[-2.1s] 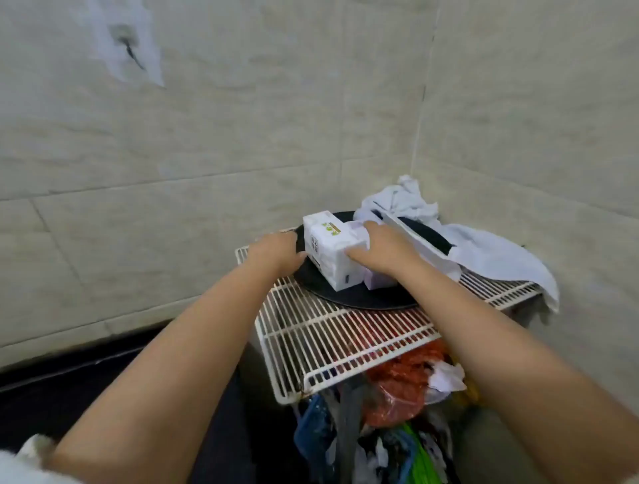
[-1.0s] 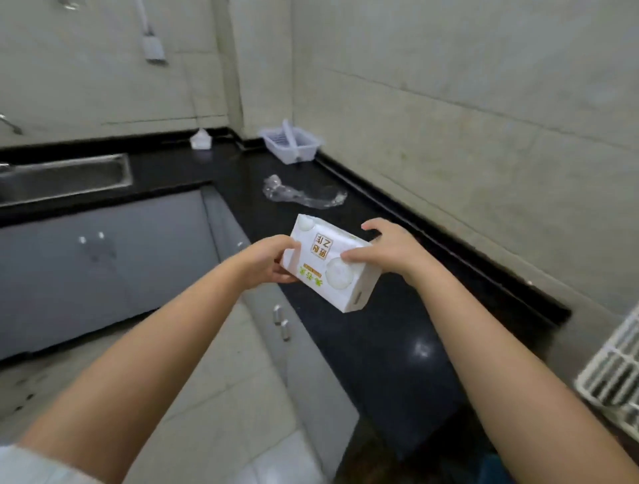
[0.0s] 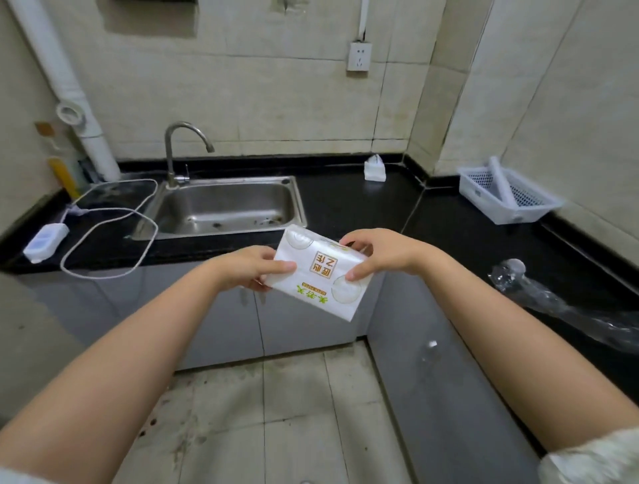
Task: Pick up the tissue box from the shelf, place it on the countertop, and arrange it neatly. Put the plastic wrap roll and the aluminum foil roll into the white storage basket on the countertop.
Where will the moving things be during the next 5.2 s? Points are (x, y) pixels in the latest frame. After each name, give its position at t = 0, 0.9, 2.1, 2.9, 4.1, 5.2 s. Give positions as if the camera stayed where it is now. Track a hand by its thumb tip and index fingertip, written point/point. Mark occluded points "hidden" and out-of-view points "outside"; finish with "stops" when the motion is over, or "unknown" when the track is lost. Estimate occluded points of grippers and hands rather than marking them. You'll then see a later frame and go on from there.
white rectangular tissue box: (319, 272) (346, 150) (410, 174) (410, 170) hidden hidden
crumpled soft tissue pack: (374, 169) (374, 169) (382, 163) (389, 173) hidden hidden
left hand: (295, 266)/(295, 268) (335, 139)/(336, 145) (383, 170)/(378, 173) (389, 183)/(386, 185) (599, 304)/outside unknown
right hand: (344, 278)/(333, 254) (352, 149)/(357, 146) (419, 173)/(419, 179) (417, 180)/(416, 179) outside unknown

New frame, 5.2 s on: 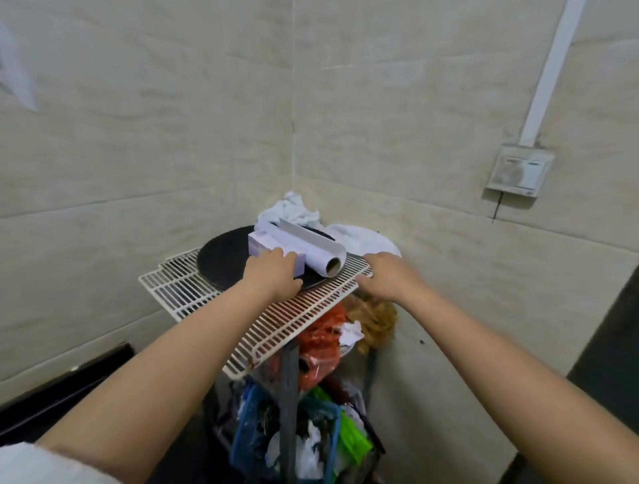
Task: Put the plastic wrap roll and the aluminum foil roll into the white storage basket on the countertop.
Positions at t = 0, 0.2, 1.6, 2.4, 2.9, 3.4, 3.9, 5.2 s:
thick roll with printed wrapper: (308, 248) (308, 248) (315, 214) hidden hidden hidden hidden hidden
left hand: (300, 278)/(289, 260) (294, 256)/(280, 243) (274, 246)/(266, 208) unknown
right hand: (353, 274)/(361, 263) (340, 244)/(342, 236) (310, 232)/(311, 218) unknown

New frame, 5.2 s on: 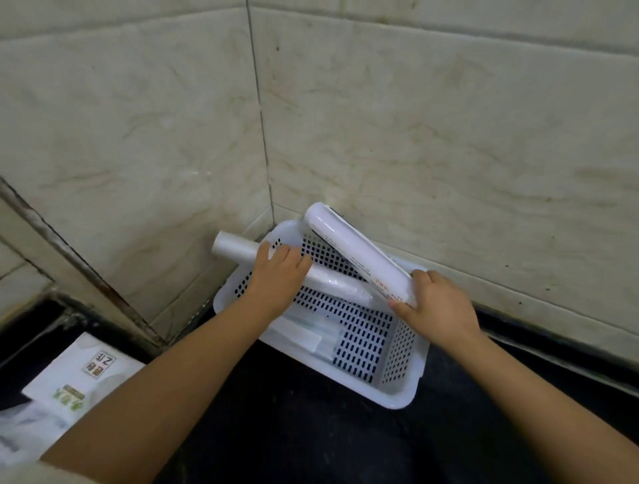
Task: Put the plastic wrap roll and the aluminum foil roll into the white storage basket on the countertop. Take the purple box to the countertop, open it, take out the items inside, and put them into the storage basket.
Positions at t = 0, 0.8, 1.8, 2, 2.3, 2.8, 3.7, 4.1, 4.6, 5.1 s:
thick roll with printed wrapper: (366, 258) (361, 268) (339, 250) (347, 224) (348, 227) (340, 256) (345, 259) stops
thin shiny plastic wrap roll: (305, 272) (288, 224) (329, 256) (337, 262) (339, 270) (327, 284) (343, 293) (377, 334) stops
left hand: (278, 298)/(294, 276) (297, 275)/(295, 274) (276, 297)/(277, 287) (318, 265)/(331, 237) (324, 263)/(341, 244) (297, 310)/(311, 284) (306, 305)/(315, 287) outside/(579, 411) unknown
right hand: (386, 295)/(408, 275) (383, 306)/(402, 282) (352, 280)/(369, 258) (366, 266)/(385, 249) (370, 267)/(386, 254) (354, 282)/(365, 261) (424, 297)/(414, 270) outside unknown

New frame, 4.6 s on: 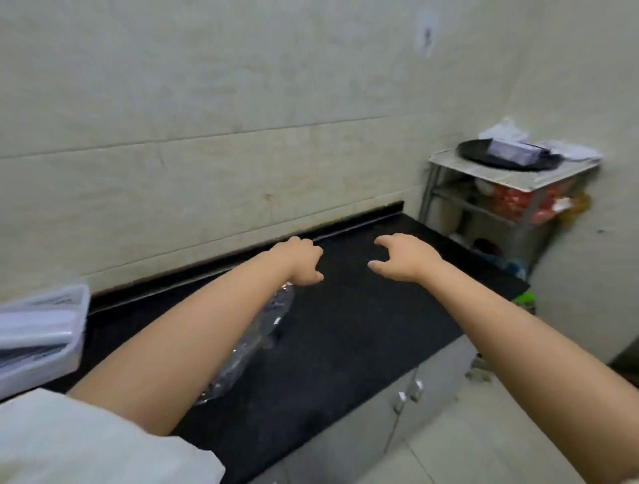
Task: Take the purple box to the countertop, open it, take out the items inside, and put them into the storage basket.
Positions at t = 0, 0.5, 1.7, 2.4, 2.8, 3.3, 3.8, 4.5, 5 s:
small purple cardboard box: (515, 152) (515, 152) (524, 146) (492, 146) (488, 206) (489, 448) outside (113, 477) (97, 480)
left hand: (321, 274)/(315, 253) (570, 234)/(556, 218) (498, 158)/(487, 152) (490, 159)/(471, 140) (518, 218)/(491, 207) outside outside outside outside
right hand: (366, 261)/(372, 237) (624, 239)/(630, 236) (515, 153)/(518, 145) (521, 137)/(509, 127) (523, 187)/(511, 174) (539, 394)/(514, 395) outside (124, 458)/(131, 429) (91, 464)/(92, 446)

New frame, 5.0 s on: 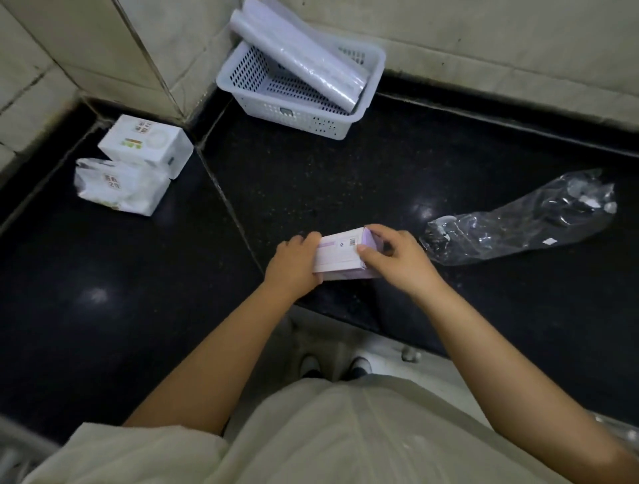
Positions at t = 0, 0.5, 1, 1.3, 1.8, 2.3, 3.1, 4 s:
small purple cardboard box: (341, 255) (335, 254) (341, 252) (332, 255) (333, 256) (334, 256) (322, 259) (324, 270)
bundle of clear blue-striped bags: hidden hidden hidden hidden (347, 263) (359, 263) (361, 259) (363, 265)
left hand: (320, 275)/(315, 239) (314, 283)/(307, 243) (339, 279)/(335, 223) (336, 286)/(330, 230) (326, 287)/(320, 239) (323, 278)/(324, 249) (308, 283)/(312, 238) (309, 288)/(311, 245)
right hand: (355, 249)/(355, 231) (390, 243)/(379, 226) (392, 248)/(396, 220) (381, 281)/(354, 250) (374, 285)/(366, 284) (375, 264)/(374, 264) (365, 265)/(363, 242) (353, 289)/(372, 276)

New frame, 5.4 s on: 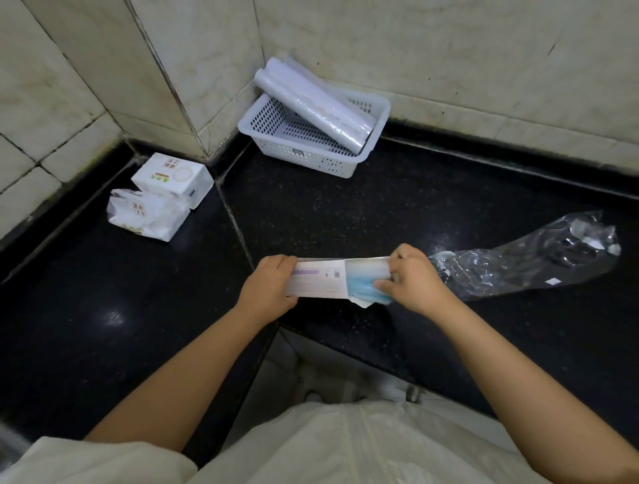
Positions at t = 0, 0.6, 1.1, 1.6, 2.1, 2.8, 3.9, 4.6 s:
small purple cardboard box: (318, 278) (286, 263) stops
bundle of clear blue-striped bags: (367, 279) (403, 257) (350, 250) (328, 192) (323, 134) (330, 121) (295, 146) (296, 139)
left hand: (295, 294)/(296, 257) (312, 272)/(307, 238) (311, 204)/(329, 224) (309, 173)/(300, 154) (303, 122)/(302, 112) (292, 144)/(297, 143) (276, 132)/(285, 132) (268, 122)/(279, 116)
right hand: (376, 283)/(389, 287) (431, 266)/(426, 255) (404, 270)/(390, 258) (346, 195)/(340, 183) (326, 145)/(316, 136) (340, 128)/(338, 122) (310, 162)/(312, 151) (330, 135)/(329, 140)

